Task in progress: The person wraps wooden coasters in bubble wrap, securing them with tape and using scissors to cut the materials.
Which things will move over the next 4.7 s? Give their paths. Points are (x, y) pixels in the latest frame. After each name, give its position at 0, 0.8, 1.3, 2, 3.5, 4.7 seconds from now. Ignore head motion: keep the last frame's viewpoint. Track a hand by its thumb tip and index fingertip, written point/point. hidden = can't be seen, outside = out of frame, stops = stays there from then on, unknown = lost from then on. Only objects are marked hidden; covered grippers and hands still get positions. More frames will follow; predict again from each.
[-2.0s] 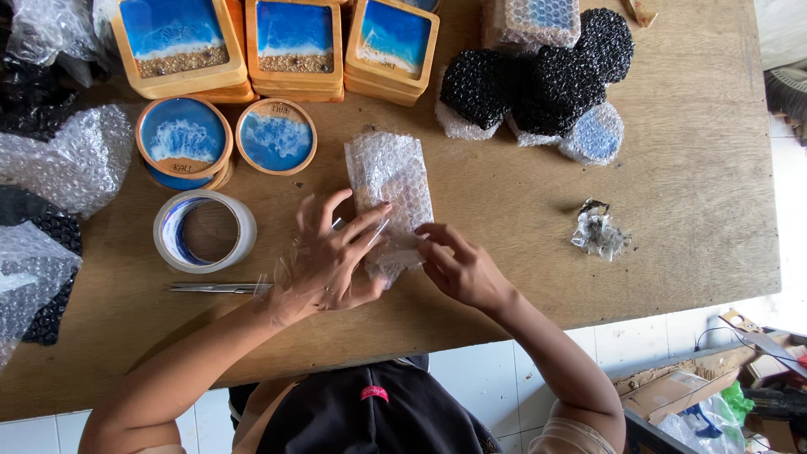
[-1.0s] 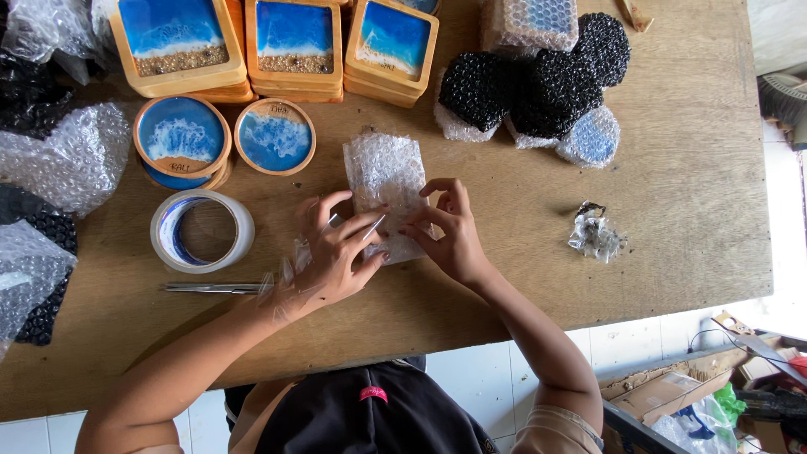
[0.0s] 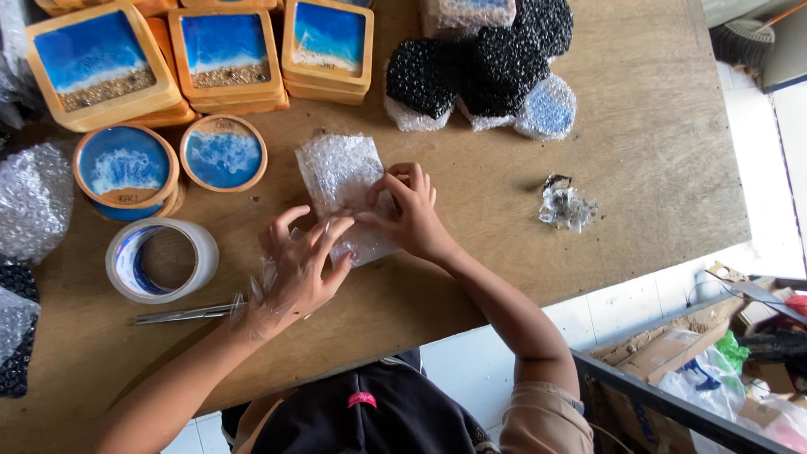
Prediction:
square coaster in clear bubble wrap: (348, 198) (351, 201) (341, 199) (353, 174) (364, 206) (346, 237)
left hand: (348, 253)/(353, 219) (366, 250)/(369, 210) (342, 227)/(331, 189) (345, 199)/(282, 124) (351, 213)/(344, 190) (325, 242)/(322, 214)
right hand: (359, 221)/(380, 199) (400, 233)/(404, 228) (377, 204)/(381, 186) (371, 196)/(384, 169) (386, 210)/(394, 202) (359, 219)/(362, 199)

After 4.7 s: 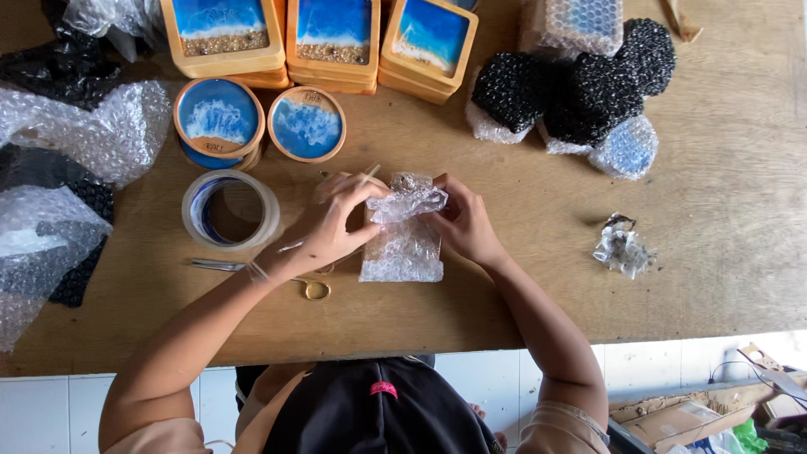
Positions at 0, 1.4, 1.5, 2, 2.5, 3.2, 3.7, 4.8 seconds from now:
square coaster in clear bubble wrap: (403, 227) (390, 221) (389, 222) (389, 223) (389, 223) (381, 209) (377, 217) (384, 223)
left hand: (384, 227)/(388, 200) (386, 218)/(386, 203) (386, 217)/(386, 202) (380, 214)/(376, 212) (359, 218)/(366, 215) (358, 220)/(371, 213) (349, 219)/(364, 198) (360, 239)/(357, 211)
right hand: (418, 213)/(426, 195) (404, 235)/(406, 242) (403, 236)/(406, 244) (405, 285)/(401, 274) (370, 293)/(383, 226) (394, 266)/(375, 237) (399, 270)/(399, 228) (415, 224)/(417, 199)

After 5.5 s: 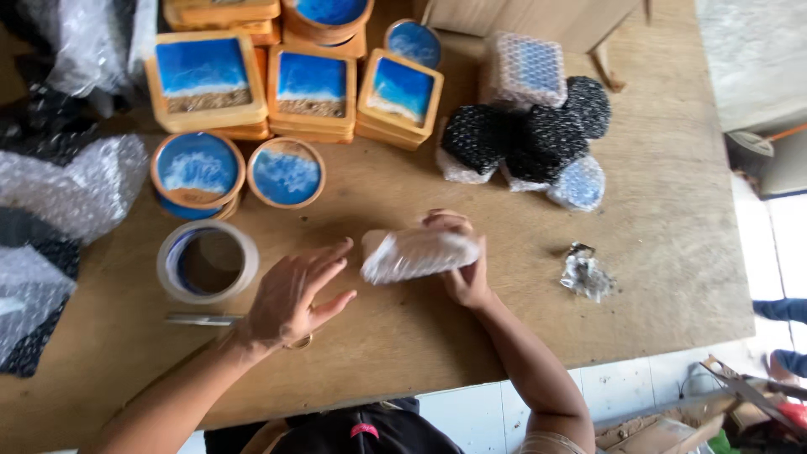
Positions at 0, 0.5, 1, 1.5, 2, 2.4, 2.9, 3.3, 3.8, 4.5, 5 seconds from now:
square coaster in clear bubble wrap: (420, 253) (673, 179) (582, 68) (540, 60) (531, 52) (523, 75) stops
gold-handled scissors: (228, 322) (228, 322) (228, 322) (228, 322) (228, 322) (228, 322) (161, 325) (134, 338) stops
black bubble wrap sheet: (35, 246) (35, 246) (35, 246) (35, 246) (35, 246) (35, 246) (35, 246) (35, 246) (35, 246) (12, 205) (146, 153)
bunch of clear bubble wrap sheets: (25, 290) (25, 290) (25, 290) (25, 290) (25, 290) (25, 290) (25, 290) (25, 290) (25, 290) (25, 290) outside
left hand: (353, 292)/(350, 268) (346, 283)/(349, 257) (339, 279)/(344, 258) (344, 284)/(356, 271) (341, 289)/(356, 279) (309, 309)/(329, 299) (331, 324)/(338, 314) (264, 247)/(264, 235) (270, 253)/(267, 238) (250, 330)/(246, 329) outside
right hand: (447, 248)/(456, 228) (640, 204)/(644, 186) (606, 96)/(625, 77) (530, 97)/(561, 53) (539, 91)/(548, 51) (384, 216)/(392, 187) (239, 370)/(242, 357) (258, 334)/(251, 327) (186, 408)/(171, 400) outside (92, 195)/(85, 165)

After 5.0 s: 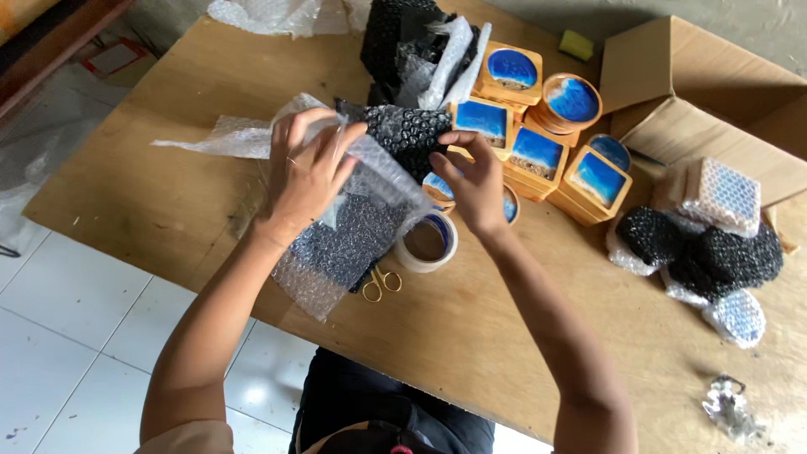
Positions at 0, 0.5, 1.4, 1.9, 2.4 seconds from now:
black bubble wrap sheet: (397, 158) (402, 162) (414, 169) (528, 175) (700, 271)
bunch of clear bubble wrap sheets: (322, 177) (312, 190) (297, 172) (254, 148) (270, 144)
left hand: (358, 153)/(364, 134) (316, 163)/(313, 173) (346, 174)/(350, 144) (294, 155)/(297, 149) (396, 176)/(400, 154)
right hand: (435, 156)/(442, 139) (459, 139)/(468, 134) (491, 159)/(495, 157) (628, 174)/(631, 170) (794, 325)/outside

